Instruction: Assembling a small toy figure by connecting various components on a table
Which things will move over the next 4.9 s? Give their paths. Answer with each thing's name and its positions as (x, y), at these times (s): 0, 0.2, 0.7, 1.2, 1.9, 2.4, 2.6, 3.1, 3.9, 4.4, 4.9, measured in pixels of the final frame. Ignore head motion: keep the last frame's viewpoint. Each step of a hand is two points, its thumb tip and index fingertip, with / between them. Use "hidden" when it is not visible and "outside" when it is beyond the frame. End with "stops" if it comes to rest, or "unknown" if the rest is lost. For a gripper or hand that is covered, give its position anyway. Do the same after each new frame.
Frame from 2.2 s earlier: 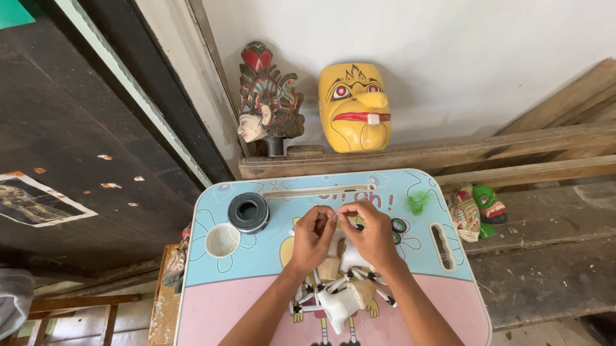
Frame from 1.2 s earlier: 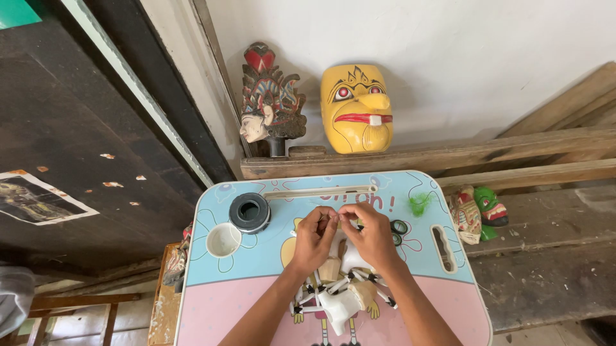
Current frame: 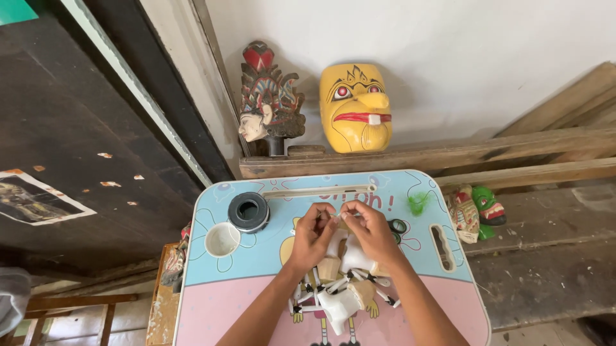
small white and black puppet arm: hidden hidden hidden hidden hidden hidden hidden hidden (338, 215) (345, 208) (355, 202)
left hand: (334, 219)/(335, 214) (340, 224)/(339, 217) (337, 218)/(337, 215) (337, 217)/(337, 213) (330, 215)/(333, 215) (326, 210)/(330, 212) (325, 211)/(329, 212) (324, 211)/(325, 205) (337, 215)/(335, 210) (331, 214)/(333, 214) (320, 207)/(323, 208)
right hand: (345, 215)/(339, 214) (346, 216)/(340, 213) (346, 216)/(340, 215) (345, 216)/(339, 214) (340, 219)/(335, 212) (340, 220)/(331, 211) (340, 222)/(332, 214) (345, 214)/(333, 209) (343, 217)/(345, 191) (349, 213)/(353, 186) (357, 207)/(359, 191)

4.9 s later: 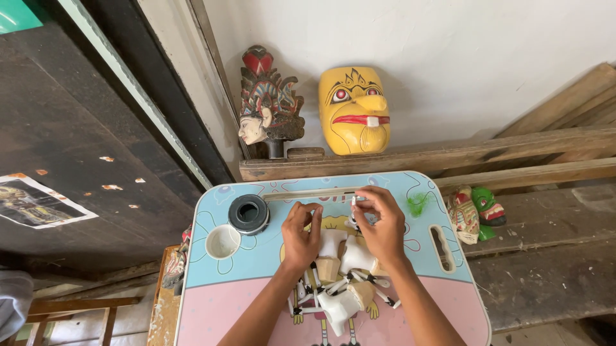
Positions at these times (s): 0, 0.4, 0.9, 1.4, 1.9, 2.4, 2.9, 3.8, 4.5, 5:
small white and black puppet arm: (353, 203) (351, 203) (351, 207) (351, 215) (351, 224) hidden hidden (345, 225) (333, 227) (335, 229)
left hand: (318, 209)/(321, 209) (313, 206)/(316, 206) (319, 209)/(321, 211) (332, 216)/(334, 218) (328, 212)/(330, 212) (333, 215)/(335, 216) (335, 216)/(334, 216) (326, 213)/(330, 209) (327, 216)/(332, 211) (327, 219)/(333, 216)
right hand: (356, 208)/(357, 192) (357, 210)/(352, 196) (353, 211)/(348, 200) (341, 217)/(334, 211) (353, 208)/(348, 207) (344, 220)/(339, 204) (347, 218)/(341, 218) (349, 216)/(346, 216) (345, 223)/(343, 225) (349, 230)/(347, 230)

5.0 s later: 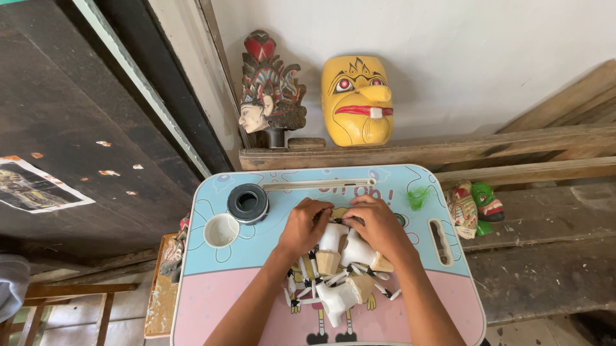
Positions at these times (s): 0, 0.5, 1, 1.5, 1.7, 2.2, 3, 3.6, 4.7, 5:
white puppet torso with wooden base and jointed arms: (329, 249) (329, 249) (328, 247) (326, 224) (326, 218) (326, 222) (327, 221) (325, 225) (326, 230) (326, 230)
white puppet torso with wooden base and jointed arms: (360, 252) (360, 252) (355, 248) (351, 232) (349, 227) (354, 230) stops
white puppet torso with wooden base and jointed arms: (345, 294) (345, 294) (344, 294) (343, 266) (344, 261) (343, 266) stops
small white and black puppet arm: (338, 220) (338, 224) (339, 212) (339, 212) (339, 212) (339, 212) (342, 190) (333, 193) (335, 195) (310, 189)
left hand: (327, 210)/(333, 207) (323, 205)/(331, 199) (367, 336)/(318, 252) (355, 282)/(325, 228) (355, 282)/(324, 221) (340, 204)/(337, 179) (334, 209)/(336, 191) (329, 204)/(327, 185) (332, 199)/(330, 188) (314, 194)/(319, 189)
right hand: (349, 222)/(347, 222) (345, 218)/(343, 217) (359, 242)/(361, 243) (355, 223)/(355, 223) (353, 218)/(354, 218) (354, 179)/(352, 179) (350, 196)/(347, 195) (344, 202)/(344, 199) stops

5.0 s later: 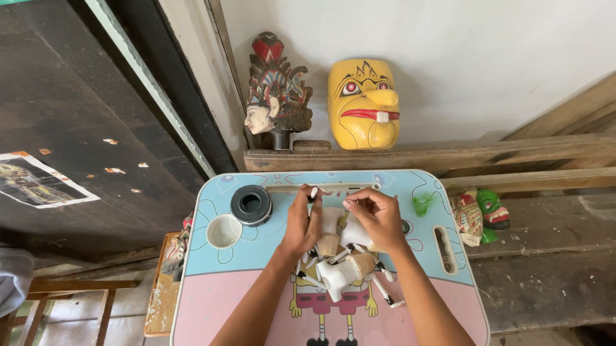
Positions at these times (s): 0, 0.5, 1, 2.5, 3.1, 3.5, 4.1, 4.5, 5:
left hand: (316, 197)/(322, 192) (342, 208)/(341, 202) stops
right hand: (346, 203)/(344, 200) (342, 208)/(340, 206) (340, 208)/(340, 207) (341, 206)/(338, 204) (346, 203)/(341, 199) (342, 204)/(338, 201) (341, 203)/(339, 205) (342, 206)/(339, 208) (341, 206)/(332, 209)

